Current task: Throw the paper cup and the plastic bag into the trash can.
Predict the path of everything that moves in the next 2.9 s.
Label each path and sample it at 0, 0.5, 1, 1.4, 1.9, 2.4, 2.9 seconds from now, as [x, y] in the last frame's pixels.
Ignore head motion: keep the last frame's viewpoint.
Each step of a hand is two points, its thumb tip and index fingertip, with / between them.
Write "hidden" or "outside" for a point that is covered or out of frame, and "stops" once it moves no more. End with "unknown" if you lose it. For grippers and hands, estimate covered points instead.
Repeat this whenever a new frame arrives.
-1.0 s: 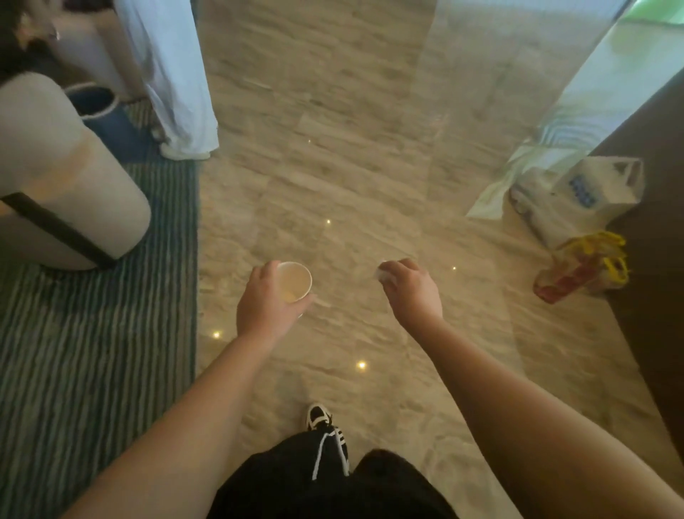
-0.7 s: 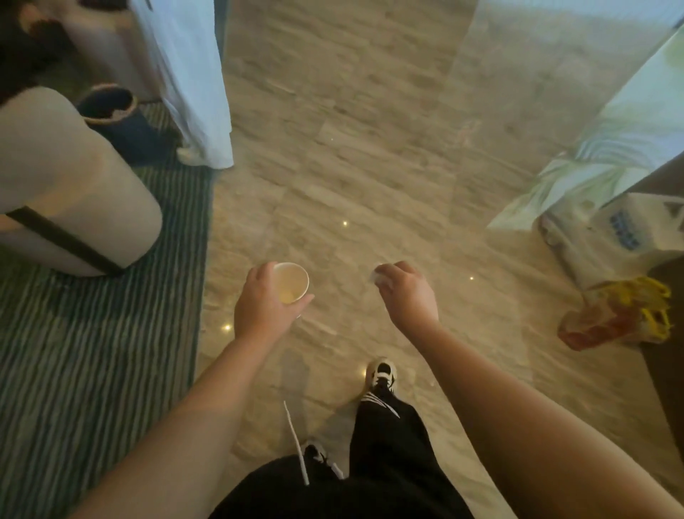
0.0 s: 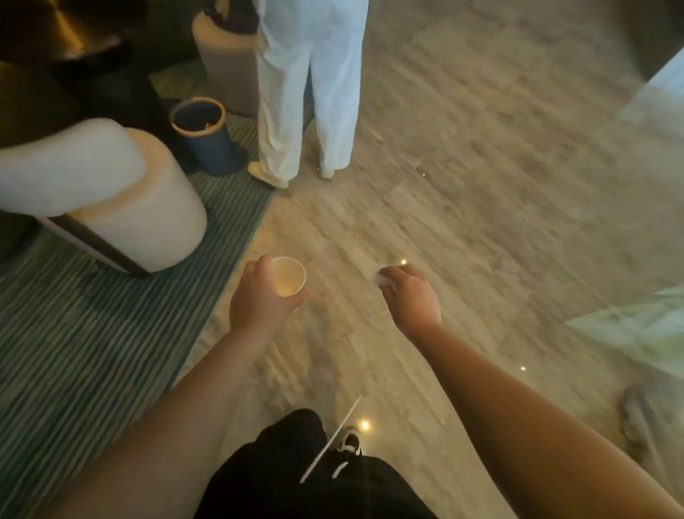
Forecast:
paper cup: [285, 277] [247, 159] [202, 69] [187, 33] [173, 36] [176, 76] [168, 75]
small crumpled plastic bag: [383, 279] [320, 144] [252, 47] [230, 13] [203, 12] [189, 49] [180, 68]
left hand: [308, 291]/[275, 260] [266, 162]/[237, 152] [219, 65]/[192, 61] [201, 26]/[174, 27] [186, 31]/[160, 32] [187, 70]/[165, 77] [176, 75]/[167, 83]
right hand: [382, 280]/[379, 272] [321, 143]/[318, 142] [256, 46]/[251, 50] [234, 11]/[229, 14] [206, 8]/[202, 15] [192, 49]/[185, 49] [180, 67]/[176, 70]

